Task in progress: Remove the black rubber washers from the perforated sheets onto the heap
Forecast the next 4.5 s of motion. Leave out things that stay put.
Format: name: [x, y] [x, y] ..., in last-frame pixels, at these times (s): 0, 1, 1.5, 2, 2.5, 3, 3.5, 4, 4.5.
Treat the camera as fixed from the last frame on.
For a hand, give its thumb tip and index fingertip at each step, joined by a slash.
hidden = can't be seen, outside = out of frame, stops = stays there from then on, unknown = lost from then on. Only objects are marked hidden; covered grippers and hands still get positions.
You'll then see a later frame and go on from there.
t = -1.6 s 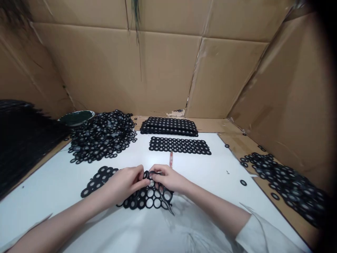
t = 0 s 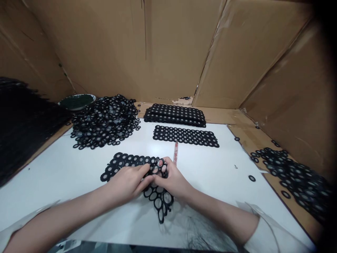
black perforated rubber washer sheet: [141, 176] [146, 173] [142, 171] [145, 173] [142, 169] [145, 173] [143, 178] [142, 183] [144, 186]
left hand: [150, 175]/[145, 179] [134, 154]/[133, 161] [153, 176]/[150, 173] [140, 155]/[140, 159] [152, 179]/[151, 178] [136, 150]/[138, 153] [149, 166]/[155, 163] [135, 146]/[139, 149] [145, 156]/[141, 162]
right hand: [153, 176]/[160, 168] [155, 172]/[165, 166] [153, 172]/[161, 165] [152, 174]/[153, 168] [154, 172]/[156, 168] [152, 177]/[151, 173] [154, 169]/[152, 174] [154, 174]/[155, 181] [154, 176]/[151, 172]

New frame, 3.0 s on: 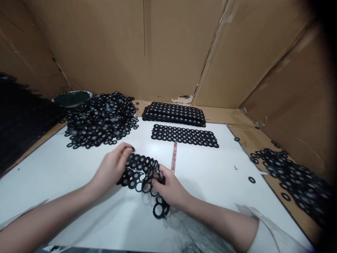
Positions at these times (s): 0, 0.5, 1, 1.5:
black perforated rubber washer sheet: [143, 176] [141, 181] [140, 187] [141, 189]
left hand: [134, 151]/[136, 154] [147, 168]/[154, 164] [132, 147]/[137, 150] [143, 157]/[138, 164]
right hand: [150, 179]/[149, 176] [152, 171]/[150, 177] [152, 177]/[153, 184] [152, 178]/[149, 174]

